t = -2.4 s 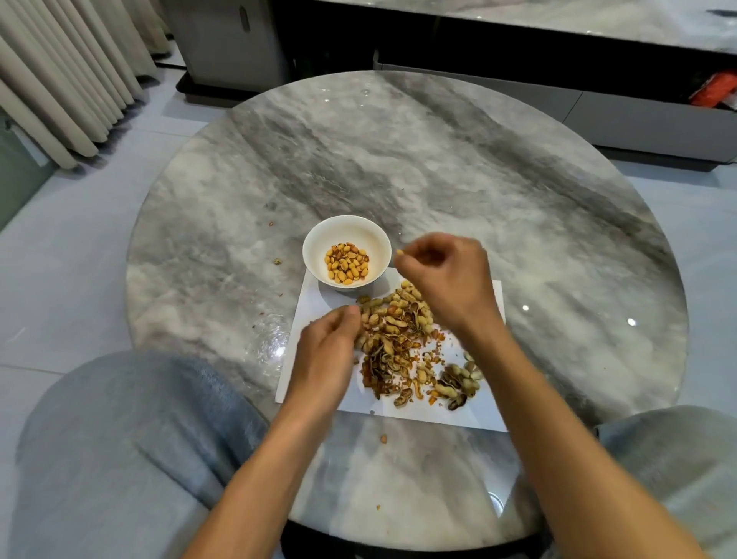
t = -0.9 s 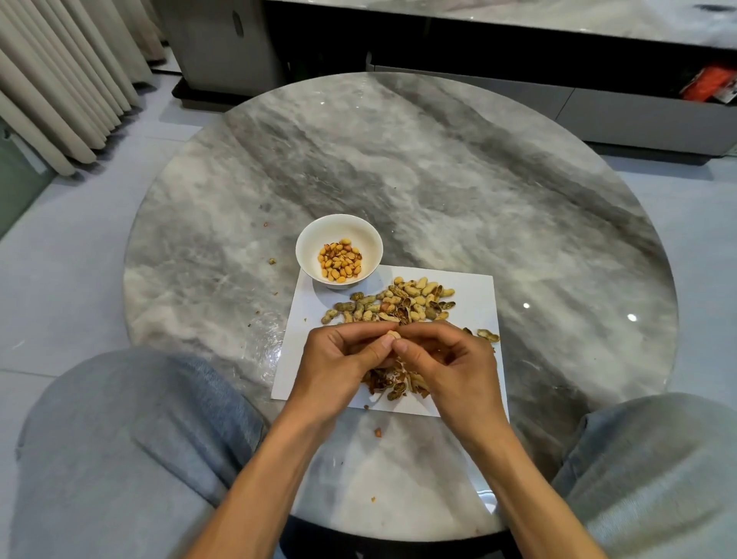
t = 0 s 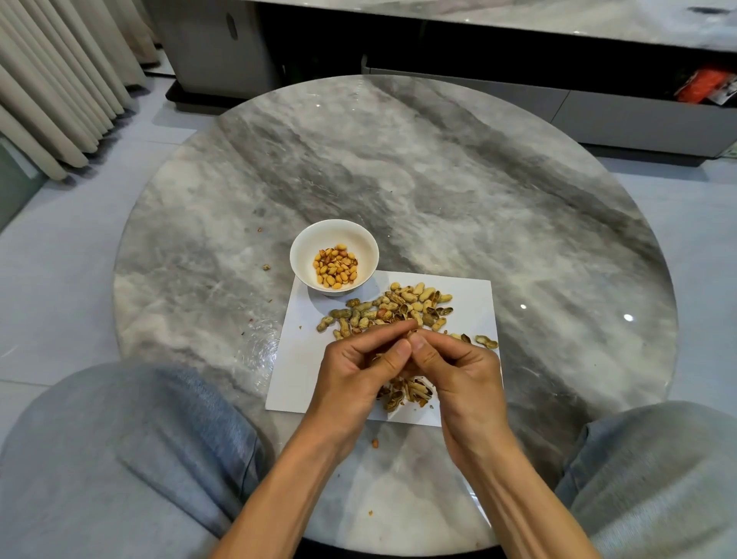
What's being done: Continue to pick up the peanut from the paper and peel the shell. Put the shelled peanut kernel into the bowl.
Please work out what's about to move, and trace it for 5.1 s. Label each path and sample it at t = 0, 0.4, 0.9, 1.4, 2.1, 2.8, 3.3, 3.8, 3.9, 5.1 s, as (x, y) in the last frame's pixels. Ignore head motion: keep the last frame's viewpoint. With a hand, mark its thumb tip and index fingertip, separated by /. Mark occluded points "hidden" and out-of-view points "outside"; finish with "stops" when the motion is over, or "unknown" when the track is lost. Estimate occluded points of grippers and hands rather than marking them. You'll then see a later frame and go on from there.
tan peanut pod: (410, 335) (407, 338) (408, 342) (406, 347) (409, 334) (415, 359) (413, 349) (411, 360) (414, 357) (417, 355)
left hand: (410, 348)/(414, 320) (403, 352)/(411, 320) (409, 351)/(410, 323) (407, 350)/(414, 323) (404, 341)/(413, 317) (411, 357)/(419, 338) (411, 346)/(412, 338) (382, 327)/(390, 310) (378, 327)/(388, 311) (365, 345)/(362, 304)
right hand: (410, 340)/(400, 330) (409, 342)/(398, 332) (410, 349)/(406, 340) (411, 346)/(406, 339) (415, 339)/(407, 333) (419, 355)/(411, 351) (415, 352)/(406, 354) (416, 354)/(412, 357) (419, 350)/(415, 354) (422, 348)/(417, 351)

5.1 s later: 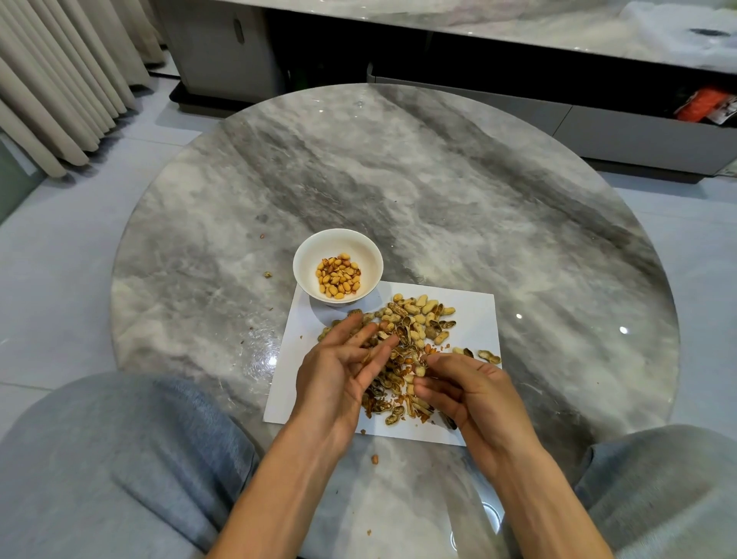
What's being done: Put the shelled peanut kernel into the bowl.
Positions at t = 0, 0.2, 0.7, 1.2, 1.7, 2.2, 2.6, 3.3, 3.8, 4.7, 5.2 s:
tan peanut pod: (420, 370) (420, 370) (421, 369) (419, 347) (415, 345) (427, 352) (425, 349) (425, 343) (426, 348) (429, 340) (426, 350)
left hand: (367, 358)/(365, 315) (370, 343)/(369, 302) (365, 247)/(371, 227) (423, 358)/(426, 342) (422, 352)/(432, 338) (426, 362)/(437, 339) (421, 354)/(436, 330) (422, 349)/(435, 323) (419, 348)/(432, 324) (422, 343)/(433, 330) (416, 353)/(435, 339)
right hand: (426, 363)/(420, 366) (426, 364)/(421, 366) (429, 361)/(424, 363) (430, 351)/(421, 346) (432, 347)/(424, 337) (431, 354)/(424, 350) (429, 351)/(425, 346) (434, 350)/(423, 343) (430, 349)/(423, 338) (429, 348)/(427, 329) (426, 356)/(419, 339)

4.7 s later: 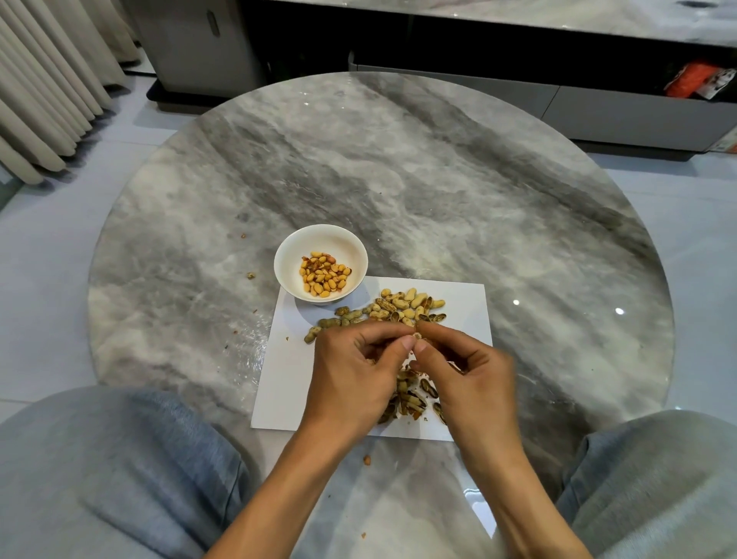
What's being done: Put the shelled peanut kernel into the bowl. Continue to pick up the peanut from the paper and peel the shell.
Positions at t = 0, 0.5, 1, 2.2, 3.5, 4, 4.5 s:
pale peanut pod: hidden hidden hidden (451, 329) (420, 330) (416, 323) (418, 311)
left hand: (409, 340)/(419, 326) (403, 350)/(422, 335) (395, 339)/(407, 329) (398, 348)/(408, 339) (411, 329)/(427, 318) (432, 330)/(427, 309) (418, 324)/(422, 291)
right hand: (416, 345)/(413, 326) (414, 352)/(405, 336) (404, 350)/(398, 332) (463, 329)/(452, 327) (417, 341)/(396, 330) (413, 332)/(399, 318) (418, 320)/(401, 310)

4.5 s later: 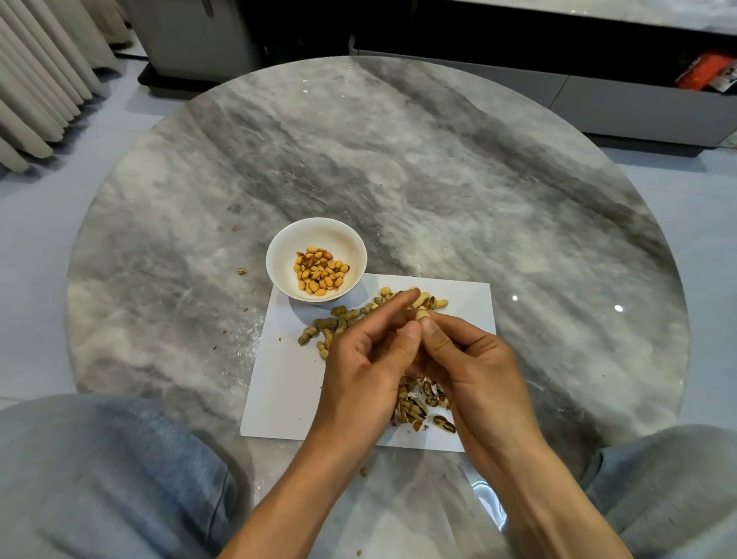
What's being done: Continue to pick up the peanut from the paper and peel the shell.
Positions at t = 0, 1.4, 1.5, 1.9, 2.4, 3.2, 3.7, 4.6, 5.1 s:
pale peanut pod: (421, 315) (420, 328) (422, 328) (419, 321) (417, 327) (427, 344) (428, 340) (423, 340) hidden
left hand: (421, 328)/(427, 293) (412, 330)/(421, 307) (414, 331)/(425, 307) (409, 326)/(413, 307) (409, 327)/(423, 309) (417, 338)/(431, 320) (410, 328)/(418, 317) (419, 341)/(426, 331) (408, 333)/(417, 319)
right hand: (421, 324)/(403, 313) (423, 337)/(426, 317) (421, 337)/(422, 317) (424, 330)/(424, 314) (421, 332)/(416, 324) (428, 337)/(413, 334) (426, 340)/(414, 335) (423, 339)/(415, 330) (416, 338)/(404, 323)

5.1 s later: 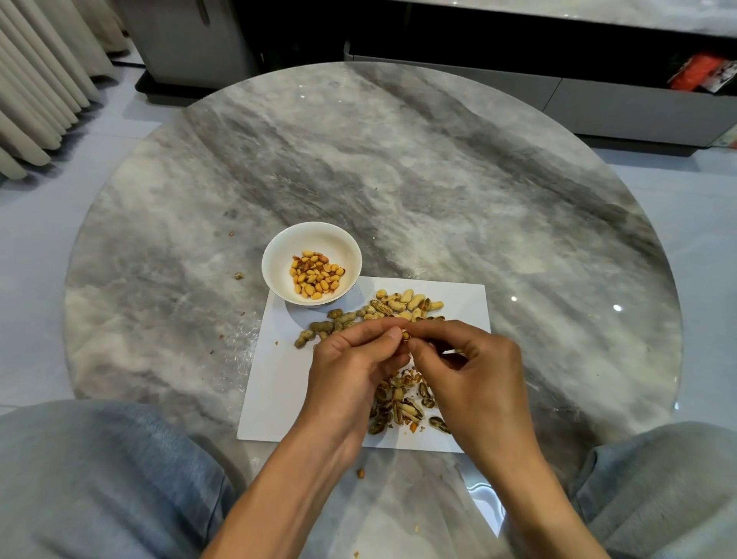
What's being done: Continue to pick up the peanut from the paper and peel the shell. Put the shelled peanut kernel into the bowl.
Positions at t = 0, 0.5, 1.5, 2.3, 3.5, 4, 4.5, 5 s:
left hand: (402, 335)/(411, 321) (403, 337)/(409, 318) (376, 347)/(388, 318) (347, 294)/(364, 292) (416, 348)/(416, 333) (416, 349)/(415, 331) (410, 352)/(412, 338) (408, 352)/(418, 337)
right hand: (410, 340)/(397, 325) (414, 336)/(401, 321) (416, 348)/(417, 337) (414, 350)/(416, 342) (424, 334)/(416, 315) (416, 345)/(412, 333) (415, 349)/(410, 342) (425, 346)/(404, 343)

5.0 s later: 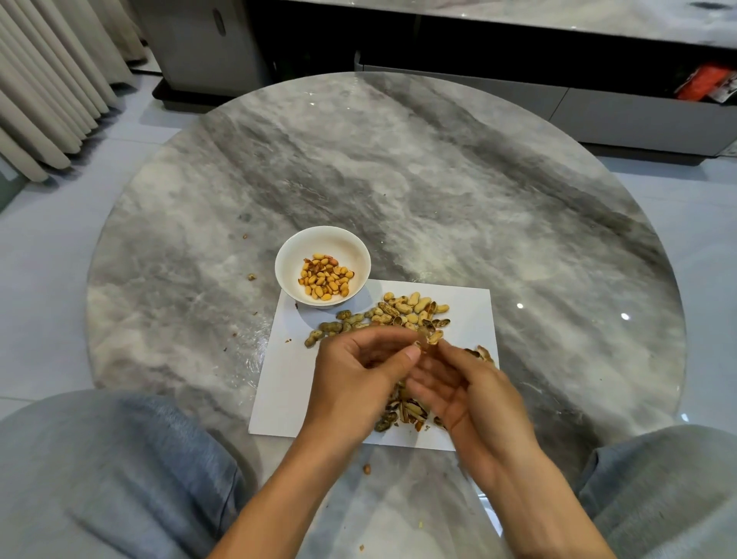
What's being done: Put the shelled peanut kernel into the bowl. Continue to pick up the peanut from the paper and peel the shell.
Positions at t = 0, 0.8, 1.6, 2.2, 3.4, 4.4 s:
left hand: (415, 352)/(424, 337) (422, 406)/(435, 389) (387, 368)/(413, 363) (363, 371)/(370, 334) (346, 369)/(350, 361) (382, 373)/(387, 352)
right hand: (431, 346)/(410, 343) (447, 368)/(411, 361) (434, 382)/(407, 367) (416, 386)/(404, 371) (393, 376)/(382, 371) (388, 361)/(379, 350)

